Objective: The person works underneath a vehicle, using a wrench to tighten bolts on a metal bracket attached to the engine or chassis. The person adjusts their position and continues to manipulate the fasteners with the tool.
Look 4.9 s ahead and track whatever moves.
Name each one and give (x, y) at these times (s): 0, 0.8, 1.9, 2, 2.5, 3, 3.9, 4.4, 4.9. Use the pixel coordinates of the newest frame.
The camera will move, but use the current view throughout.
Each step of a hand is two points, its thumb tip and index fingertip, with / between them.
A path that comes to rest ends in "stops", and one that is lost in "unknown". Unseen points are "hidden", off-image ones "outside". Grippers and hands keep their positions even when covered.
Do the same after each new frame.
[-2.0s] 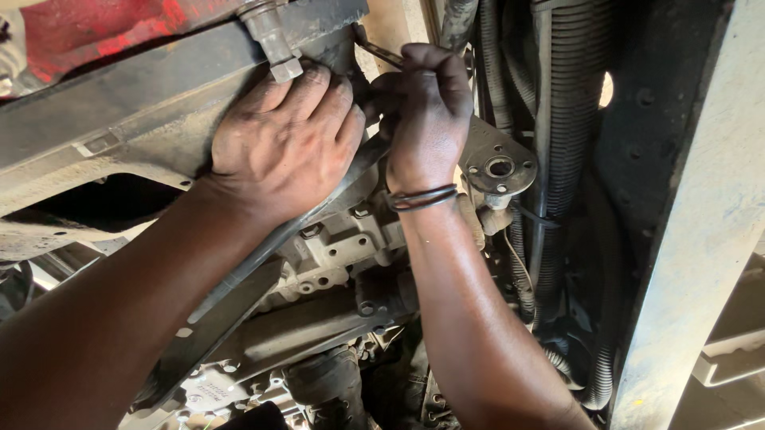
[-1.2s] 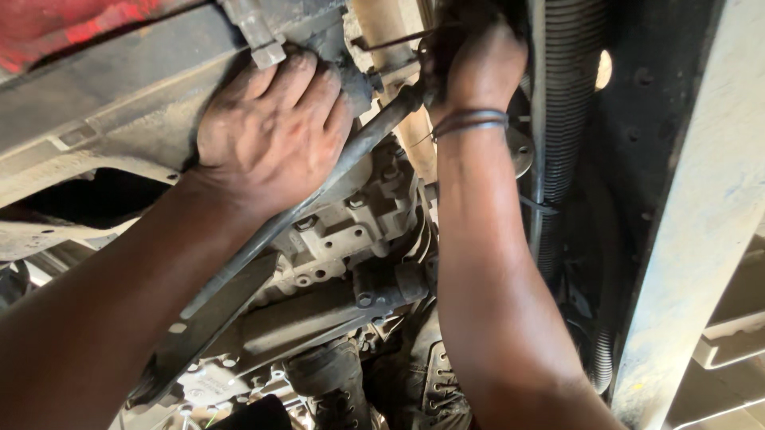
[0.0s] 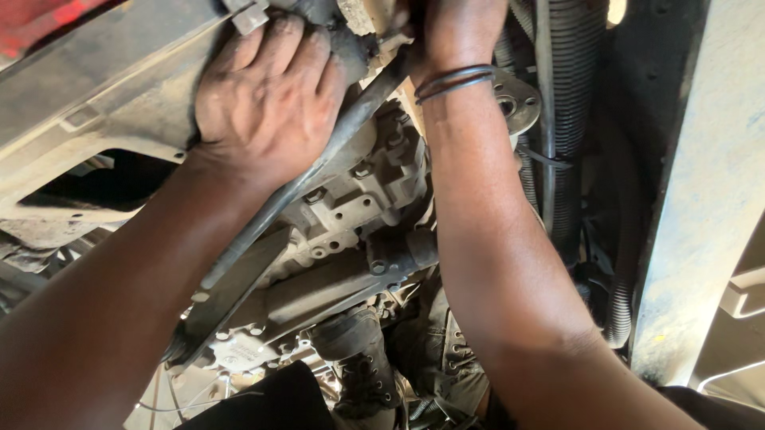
metal ring wrench: hidden outside outside outside (382, 6) (375, 19) (369, 7) outside outside
left hand: (272, 44)/(304, 57) (326, 82)/(313, 63) (329, 81)/(313, 64) (330, 83)/(314, 62) (334, 85)/(313, 66) (333, 83)/(313, 65) (335, 86)/(315, 62) (335, 82)/(311, 69) (239, 49)/(264, 32)

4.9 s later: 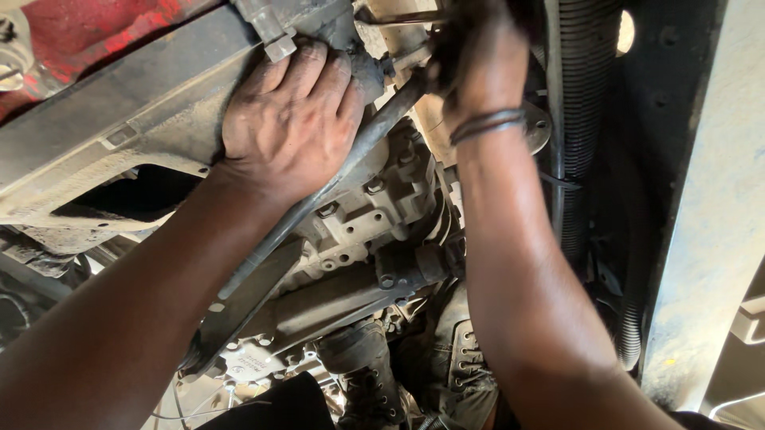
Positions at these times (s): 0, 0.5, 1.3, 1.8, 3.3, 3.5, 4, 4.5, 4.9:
metal ring wrench: (418, 17) (382, 31) (419, 15) (418, 4) (438, 25) outside (400, 34) outside (425, 3)
left hand: (268, 71)/(293, 57) (353, 108)/(338, 87) (354, 115)/(343, 87) (357, 108)/(336, 89) (356, 108)/(341, 85) (355, 111)/(349, 77) (356, 111)/(343, 83) (355, 106)/(352, 78) (350, 115)/(343, 88)
right hand: outside/(456, 20) (403, 47)/(388, 52) outside/(453, 25) outside/(461, 20) outside/(489, 2) outside/(465, 12) (420, 36)/(404, 51) outside outside/(455, 21)

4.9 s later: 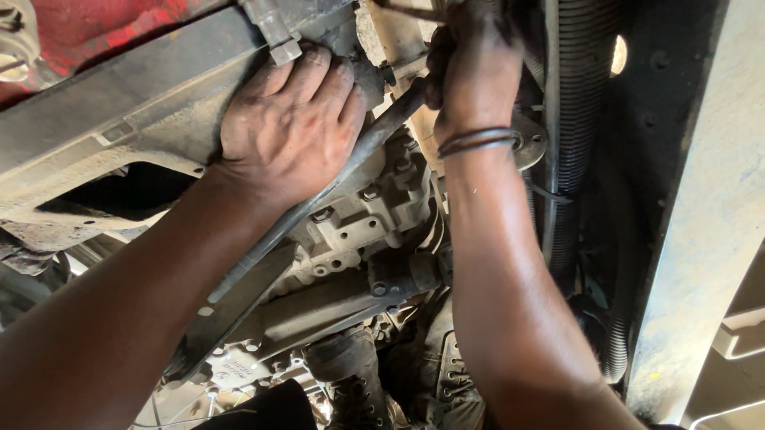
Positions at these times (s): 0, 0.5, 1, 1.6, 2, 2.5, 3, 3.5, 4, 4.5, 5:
metal ring wrench: (424, 14) (373, 36) (372, 25) (408, 7) (426, 16) (386, 36) (423, 31) (393, 40) (404, 11) (415, 32) (386, 35)
right hand: outside/(453, 33) (381, 40)/(368, 54) (396, 32)/(381, 46) outside/(482, 2) (491, 11)/(469, 23) (410, 38)/(398, 59) (505, 4)/(474, 29) (410, 35)/(394, 60) outside/(471, 10) (452, 31)/(437, 56) (409, 38)/(390, 59)

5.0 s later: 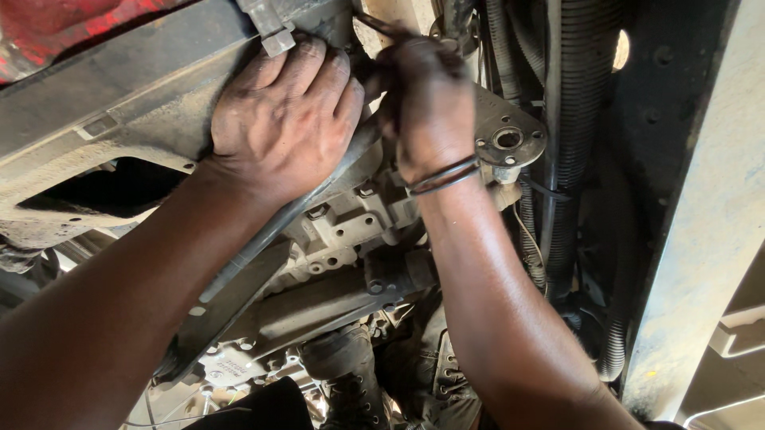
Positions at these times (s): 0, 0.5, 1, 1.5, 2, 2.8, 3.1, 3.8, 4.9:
metal ring wrench: (385, 29) (413, 8) (404, 26) (423, 4) (399, 28) (411, 1) (421, 8) (416, 1) (386, 25)
right hand: (408, 32)/(388, 53) outside/(483, 10) (440, 27)/(423, 52) outside (426, 29)/(407, 42) outside outside/(468, 15) outside (410, 37)/(391, 55)

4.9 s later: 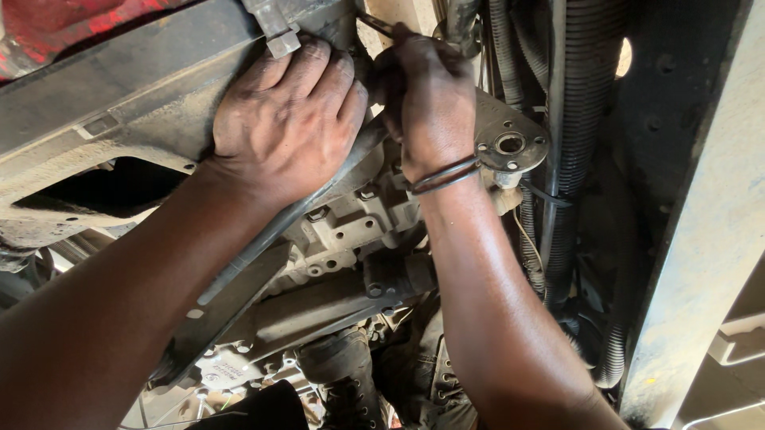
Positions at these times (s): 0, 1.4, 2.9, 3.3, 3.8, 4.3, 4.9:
metal ring wrench: (388, 30) (374, 26) (386, 29) (434, 28) (401, 36) (441, 29) (390, 30)
right hand: (413, 42)/(394, 60) (388, 38)/(368, 59) (416, 39)/(398, 58) outside/(491, 18) (425, 37)/(409, 49) outside/(484, 12) (417, 40)/(391, 42)

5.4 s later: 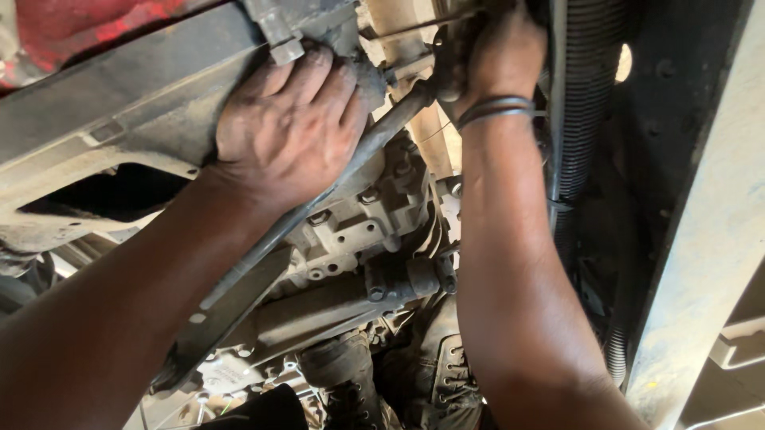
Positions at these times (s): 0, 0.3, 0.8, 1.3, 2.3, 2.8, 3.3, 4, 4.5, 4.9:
metal ring wrench: (421, 25) (407, 32) (414, 8) (403, 39) (412, 31) (420, 13) (411, 36) (435, 32) (408, 29) (395, 37)
left hand: (345, 120)/(338, 92) (348, 121)/(339, 95) (345, 113)/(337, 77) (349, 119)/(339, 93) (345, 115)/(342, 91) (351, 113)/(343, 92) (350, 118)/(340, 94) (354, 106)/(350, 85) (349, 120)/(343, 90) (350, 119)/(339, 92)
right hand: outside/(481, 25) (444, 34)/(423, 49) outside/(481, 8) (436, 34)/(422, 51) (453, 28)/(435, 45) outside/(486, 5) (446, 32)/(431, 54) outside/(485, 14) (440, 29)/(422, 49) (413, 44)/(395, 62)

